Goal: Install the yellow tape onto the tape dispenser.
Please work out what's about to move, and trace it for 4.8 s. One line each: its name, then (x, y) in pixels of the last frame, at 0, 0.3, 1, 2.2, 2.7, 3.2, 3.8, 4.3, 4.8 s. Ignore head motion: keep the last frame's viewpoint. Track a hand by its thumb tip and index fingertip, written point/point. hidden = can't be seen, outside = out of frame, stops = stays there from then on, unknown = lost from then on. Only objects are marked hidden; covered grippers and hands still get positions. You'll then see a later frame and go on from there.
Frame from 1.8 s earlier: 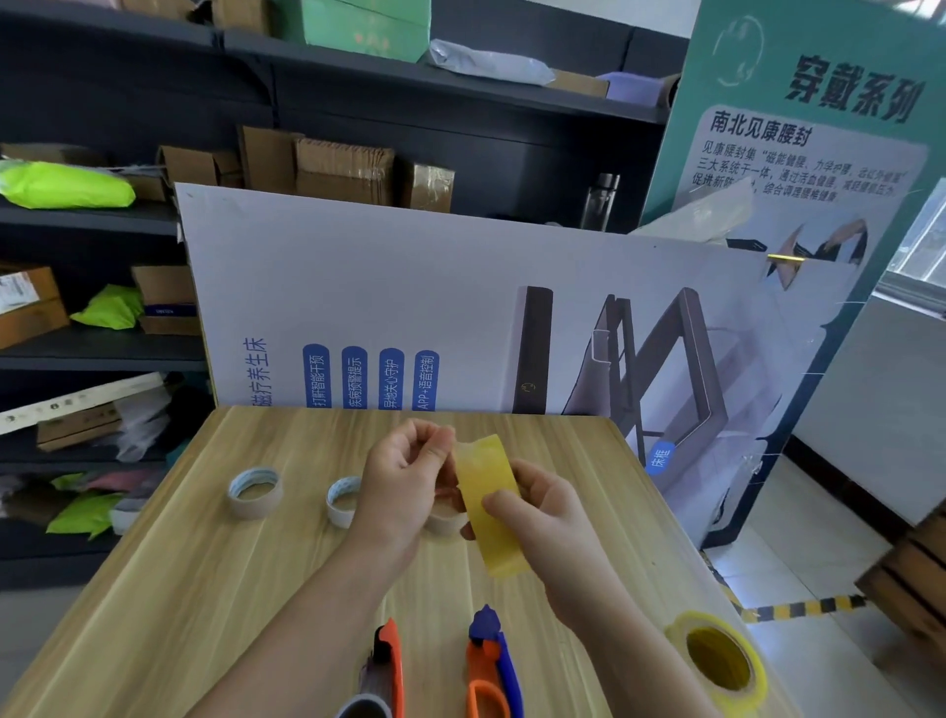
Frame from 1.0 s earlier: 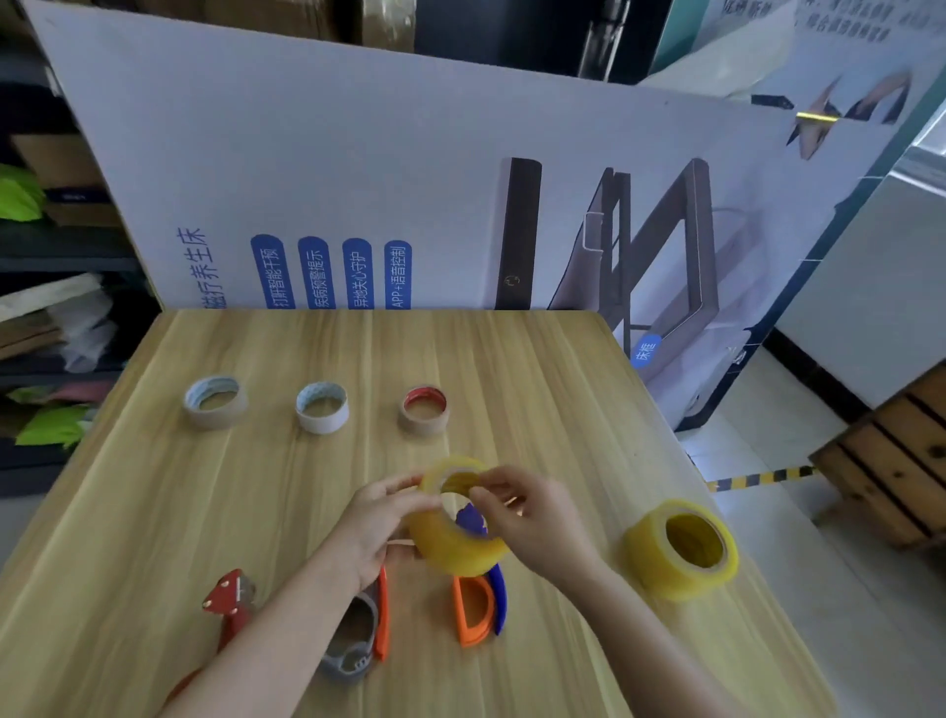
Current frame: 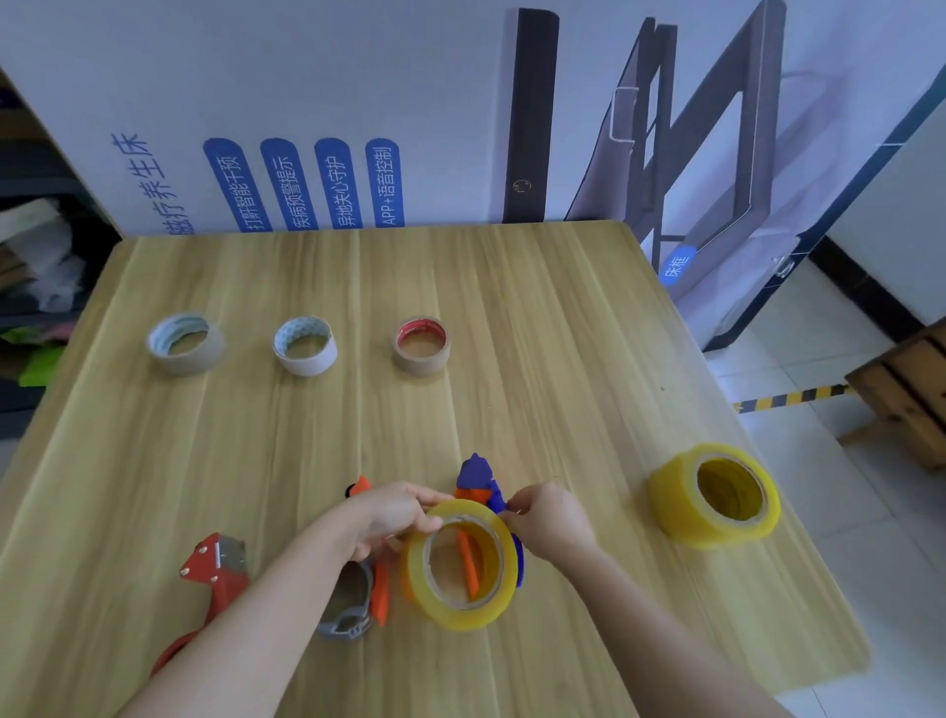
yellow tape roll: (460, 564) (453, 562) (489, 557) (468, 500) (475, 460) (448, 466) (461, 425) (442, 438) (388, 466)
blue and orange tape dispenser: (482, 526) (482, 520) (497, 529) (445, 491) (401, 463) hidden hidden hidden (155, 546)
left hand: (436, 527)/(462, 505) (438, 517)/(462, 502) (470, 515)/(486, 492) (399, 423)/(431, 462) (416, 361)/(427, 324) (386, 370)/(312, 179) (396, 316)/(373, 318) (330, 236)/(316, 275) (212, 132)/(211, 175)
right hand: (508, 515)/(507, 521) (527, 501)/(520, 509) (546, 511)/(521, 504) (471, 541)/(466, 474) (456, 453)/(429, 424) (360, 523)/(400, 404) (351, 487)/(429, 399) (354, 536)/(413, 431) (320, 619)/(365, 434)

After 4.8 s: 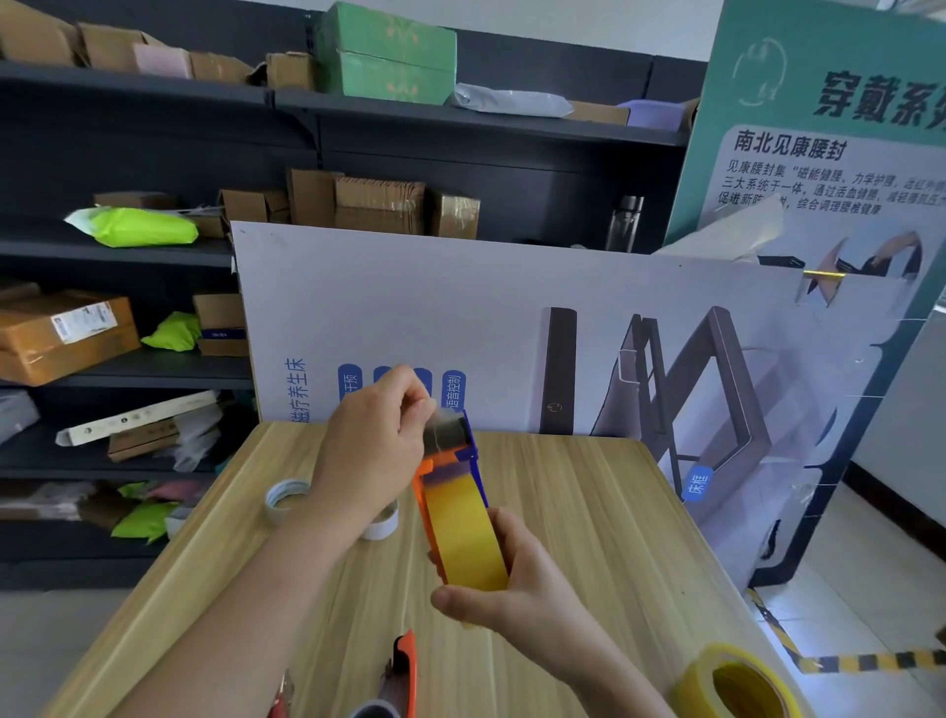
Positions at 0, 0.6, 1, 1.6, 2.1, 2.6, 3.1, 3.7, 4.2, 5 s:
yellow tape roll: (466, 536) (460, 564) (456, 564) (466, 555) (470, 555) (474, 561) (495, 570) (508, 545) (498, 543) outside
blue and orange tape dispenser: (436, 491) (424, 513) (420, 514) (429, 512) (435, 511) (445, 515) (474, 518) (487, 501) (469, 498) (553, 708)
left hand: (426, 393)/(421, 406) (415, 375)/(417, 391) (411, 339)/(418, 355) (389, 313)/(400, 327) (382, 302)/(389, 314) (372, 299)/(381, 313) (386, 445)/(392, 439) (456, 537)/(465, 545) (445, 535)/(472, 558) outside
right hand: (428, 605)/(451, 529) (441, 558)/(433, 545) (444, 543)/(431, 544) (457, 499)/(441, 527) (463, 520)/(449, 539) (468, 504)/(457, 533) (505, 511)/(487, 532) (529, 489)/(504, 506) (512, 485)/(491, 502) (572, 637)/(561, 683)

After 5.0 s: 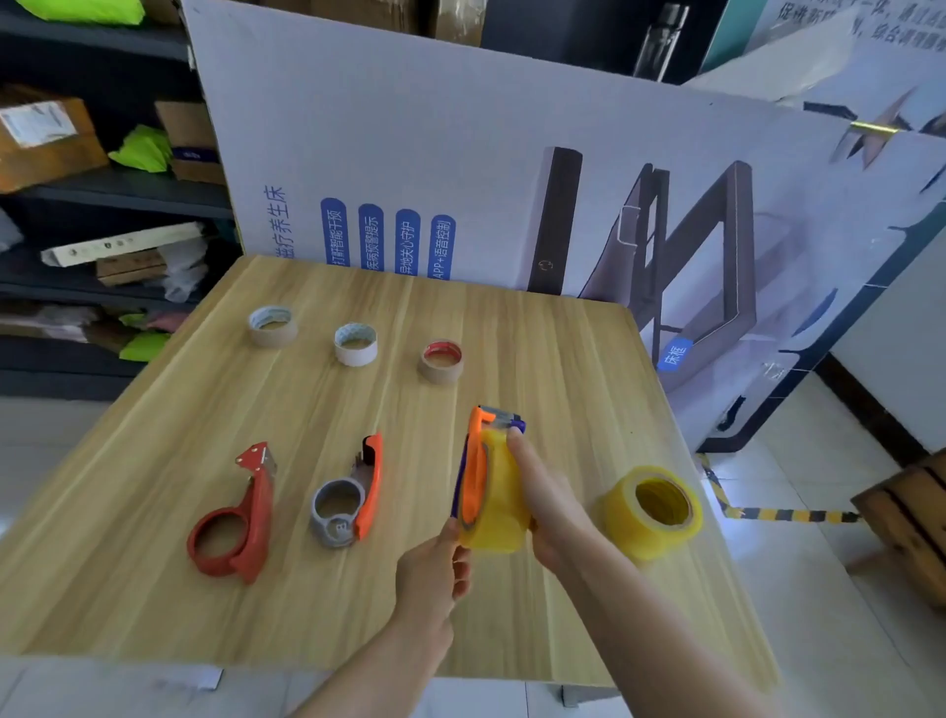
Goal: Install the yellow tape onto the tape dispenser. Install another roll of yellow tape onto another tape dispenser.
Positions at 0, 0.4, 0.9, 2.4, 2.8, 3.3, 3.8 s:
yellow tape roll: (497, 491) (499, 589) (481, 604) (491, 571) (491, 571) (491, 571) hidden
yellow tape roll: (656, 506) (656, 506) (656, 506) (661, 504) (648, 510) (647, 499) (662, 389)
blue and orange tape dispenser: (475, 465) (474, 565) (460, 586) (473, 536) stops
left hand: (461, 524)/(468, 544) (475, 643)/(480, 642) (461, 665)/(471, 659) (607, 492)/(604, 489) (656, 487)/(643, 465) (647, 464)/(643, 450) (733, 379)/(704, 366)
right hand: (507, 426)/(493, 461) (508, 539)/(493, 562) (487, 565)/(471, 587) (685, 523)/(693, 515) (687, 506)/(701, 505) (703, 490)/(712, 495) (718, 386)/(714, 371)

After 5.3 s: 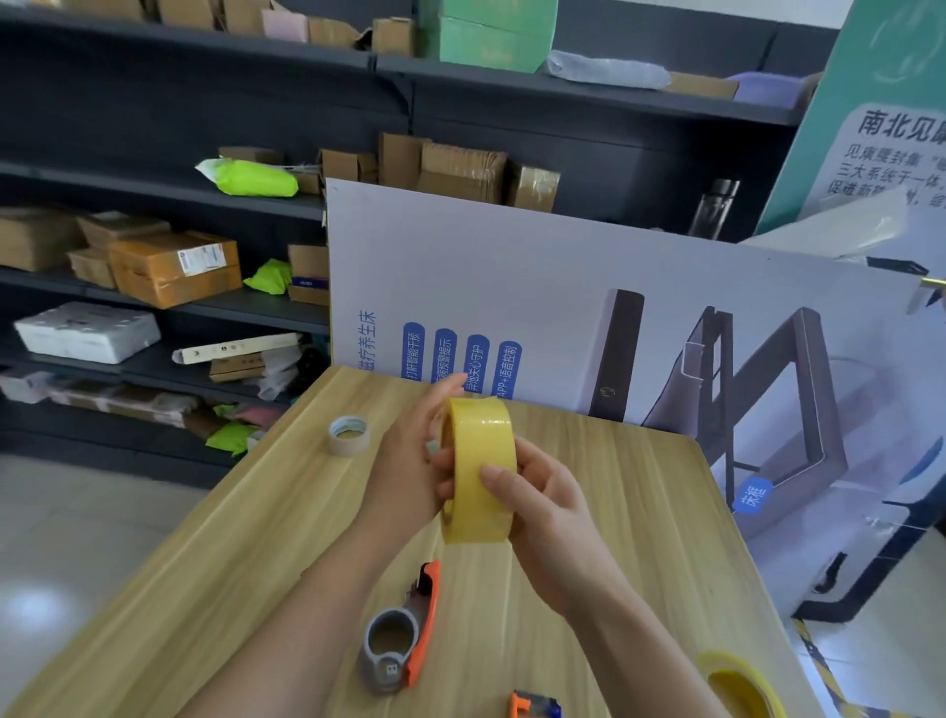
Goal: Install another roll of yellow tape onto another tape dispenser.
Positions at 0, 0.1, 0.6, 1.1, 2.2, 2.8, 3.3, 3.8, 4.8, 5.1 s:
yellow tape roll: (477, 469) (479, 473) (488, 459) (391, 400) (352, 387) (362, 385) (359, 373) (373, 376) (391, 385) (391, 377)
left hand: (464, 406)/(479, 401) (466, 428)/(489, 398) (474, 419)/(481, 413) (394, 366)/(408, 357) (362, 353)/(378, 320) (360, 343)/(382, 317) (351, 328)/(381, 316) (385, 366)/(400, 322) (360, 378)/(419, 327) (414, 363)/(420, 312)
right hand: (477, 468)/(455, 434) (481, 465)/(451, 438) (488, 458)/(454, 438) (373, 377)/(357, 376) (329, 368)/(316, 365) (355, 359)/(333, 378) (364, 360)/(325, 355) (367, 365)/(334, 349) (365, 400)/(382, 368) (373, 400)/(385, 371)

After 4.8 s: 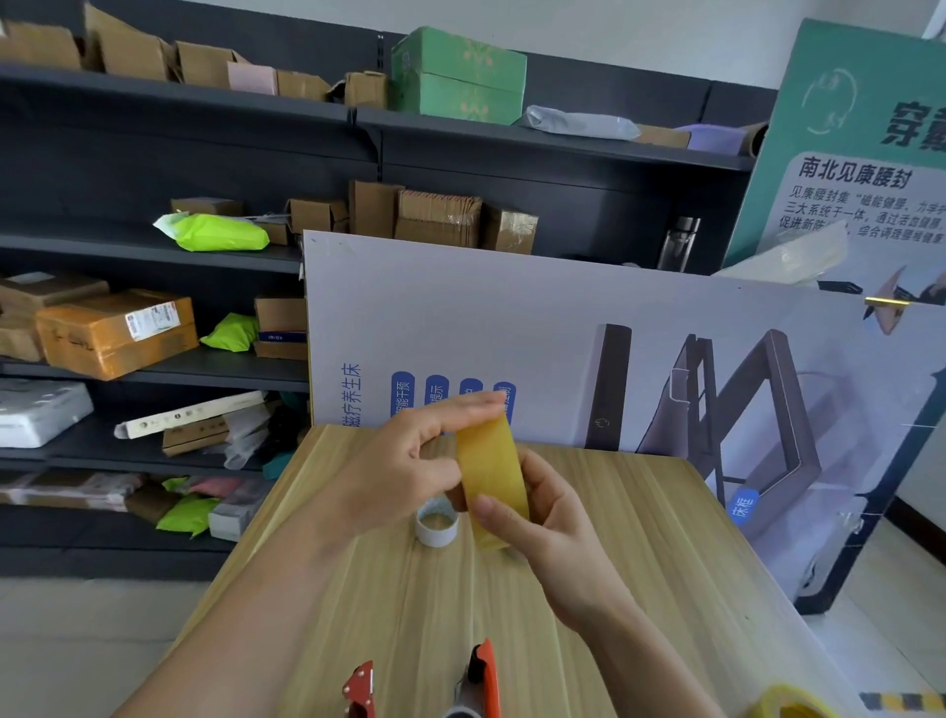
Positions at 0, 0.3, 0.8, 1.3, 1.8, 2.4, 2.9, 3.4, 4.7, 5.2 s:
yellow tape roll: (491, 477) (489, 467) (487, 473) (488, 490) (492, 579) (505, 624) (487, 658) (457, 709) outside outside
left hand: (456, 473)/(509, 407) (528, 454)/(506, 390) (489, 404)/(480, 416) (458, 393)/(465, 414) (437, 488)/(481, 480) (479, 556)/(483, 562) (447, 617)/(455, 620) (446, 699)/(446, 674) (451, 708)/(464, 688) (447, 689)/(460, 677)
right hand: (470, 500)/(471, 456) (471, 496)/(472, 458) (467, 510)/(468, 466) (473, 494)/(473, 469) (488, 582)/(488, 528) (502, 569)/(515, 546) (461, 670)/(489, 678) (469, 680)/(479, 702) (476, 697)/(480, 706) (477, 691)/(478, 698)

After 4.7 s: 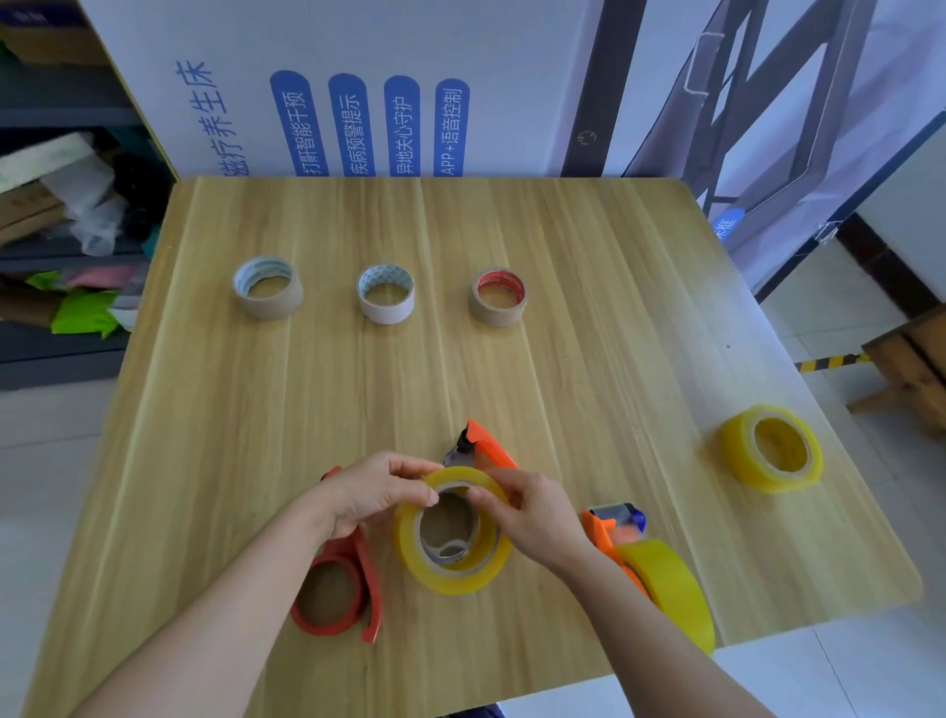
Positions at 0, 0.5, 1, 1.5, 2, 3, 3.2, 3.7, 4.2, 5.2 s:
yellow tape roll: (452, 530) (446, 517) (436, 525) (444, 489) (451, 395) (459, 348) (482, 340) (492, 374) (500, 403) (487, 422)
gray and orange tape dispenser: (464, 493) (464, 493) (463, 487) (481, 472) (413, 402) (371, 253) (400, 215) (431, 359) (426, 419) (410, 401)
left hand: (442, 507)/(452, 478) (431, 476)/(444, 458) (425, 473)/(428, 471) (397, 404)/(426, 431) (414, 329)/(428, 338) (390, 167)/(366, 11) (503, 336)/(487, 245) (458, 198)/(431, 221) (498, 113)/(433, 121) outside/(325, 46)
right hand: (467, 485)/(470, 486) (466, 474)/(466, 474) (439, 490)/(441, 489) (437, 519)/(466, 517) (459, 431)/(447, 413) (504, 271)/(425, 307) (535, 190)/(437, 269) (486, 263)/(452, 322) (464, 323)/(452, 340) (437, 333)/(444, 391)

